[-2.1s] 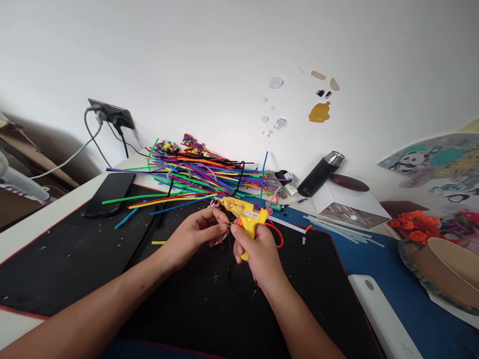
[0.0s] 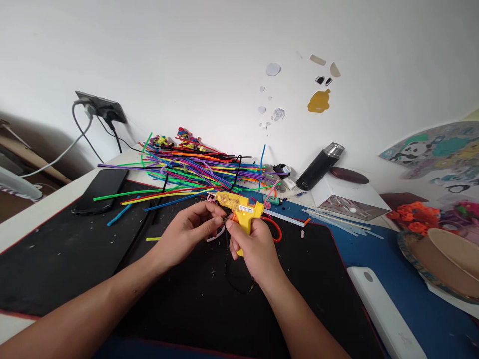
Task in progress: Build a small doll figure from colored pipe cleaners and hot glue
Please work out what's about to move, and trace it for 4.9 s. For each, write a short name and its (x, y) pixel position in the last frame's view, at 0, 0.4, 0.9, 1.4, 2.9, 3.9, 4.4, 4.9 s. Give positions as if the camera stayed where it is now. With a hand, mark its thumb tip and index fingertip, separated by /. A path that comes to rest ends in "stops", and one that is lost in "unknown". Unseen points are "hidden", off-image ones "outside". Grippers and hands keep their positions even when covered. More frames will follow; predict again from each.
yellow hot glue gun: (243, 211) (242, 212) (242, 213) (240, 213) (274, 220) (298, 245) (298, 252) (299, 254)
thin black cord loop: (234, 286) (235, 287) (235, 288) (235, 287) (247, 291) (265, 281) (272, 294) (256, 294)
left hand: (226, 218)/(224, 218) (226, 219)/(220, 222) (228, 222)/(220, 223) (227, 219)/(220, 223) (221, 213)/(214, 218) (219, 214)/(214, 220) (217, 212)/(213, 220) (222, 218)/(217, 222)
right hand: (224, 219)/(230, 232) (222, 222)/(229, 235) (223, 221)/(226, 228) (221, 221)/(228, 233) (271, 212)/(258, 222) (302, 236)/(284, 245) (293, 255)/(294, 275) (260, 258)/(258, 272)

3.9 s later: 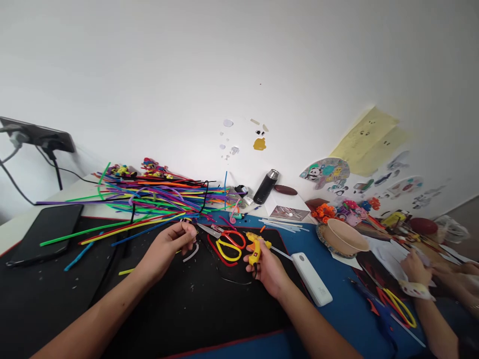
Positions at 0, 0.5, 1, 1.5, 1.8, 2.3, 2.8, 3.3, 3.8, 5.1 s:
thin black cord loop: (237, 282) (242, 290) (230, 287) (221, 271) (222, 271) stops
right hand: (259, 238)/(247, 249) (254, 253)/(257, 270) (230, 257)/(230, 272) (199, 225)/(200, 233) (196, 226)/(195, 232) (197, 232)/(198, 235) (203, 229)/(203, 233) (202, 234)/(201, 238) stops

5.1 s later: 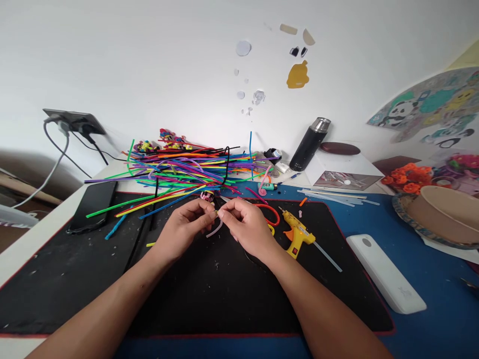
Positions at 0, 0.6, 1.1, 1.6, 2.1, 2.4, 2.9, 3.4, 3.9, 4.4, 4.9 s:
left hand: (219, 212)/(213, 216) (218, 213)/(213, 216) (217, 212)/(213, 215) (218, 210)/(212, 216) (219, 211)/(213, 218) (221, 211)/(217, 217) (222, 218)/(219, 207) (218, 216)/(217, 211) stops

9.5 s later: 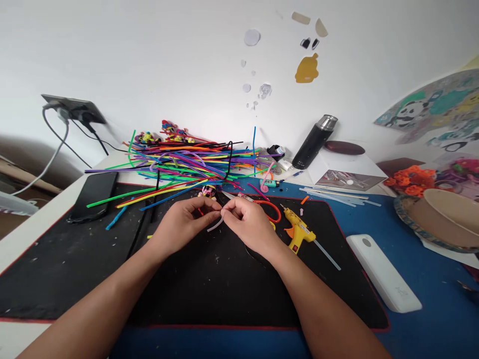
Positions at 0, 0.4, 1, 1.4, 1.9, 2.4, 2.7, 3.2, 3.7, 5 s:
left hand: (222, 213)/(221, 214) (223, 211)/(217, 212) (224, 212)/(217, 213) (223, 212)/(217, 212) (221, 210)/(217, 209) (222, 208)/(217, 209) (223, 208)/(217, 210) (223, 209)/(217, 210) (219, 205)/(221, 204) (221, 205)/(216, 211)

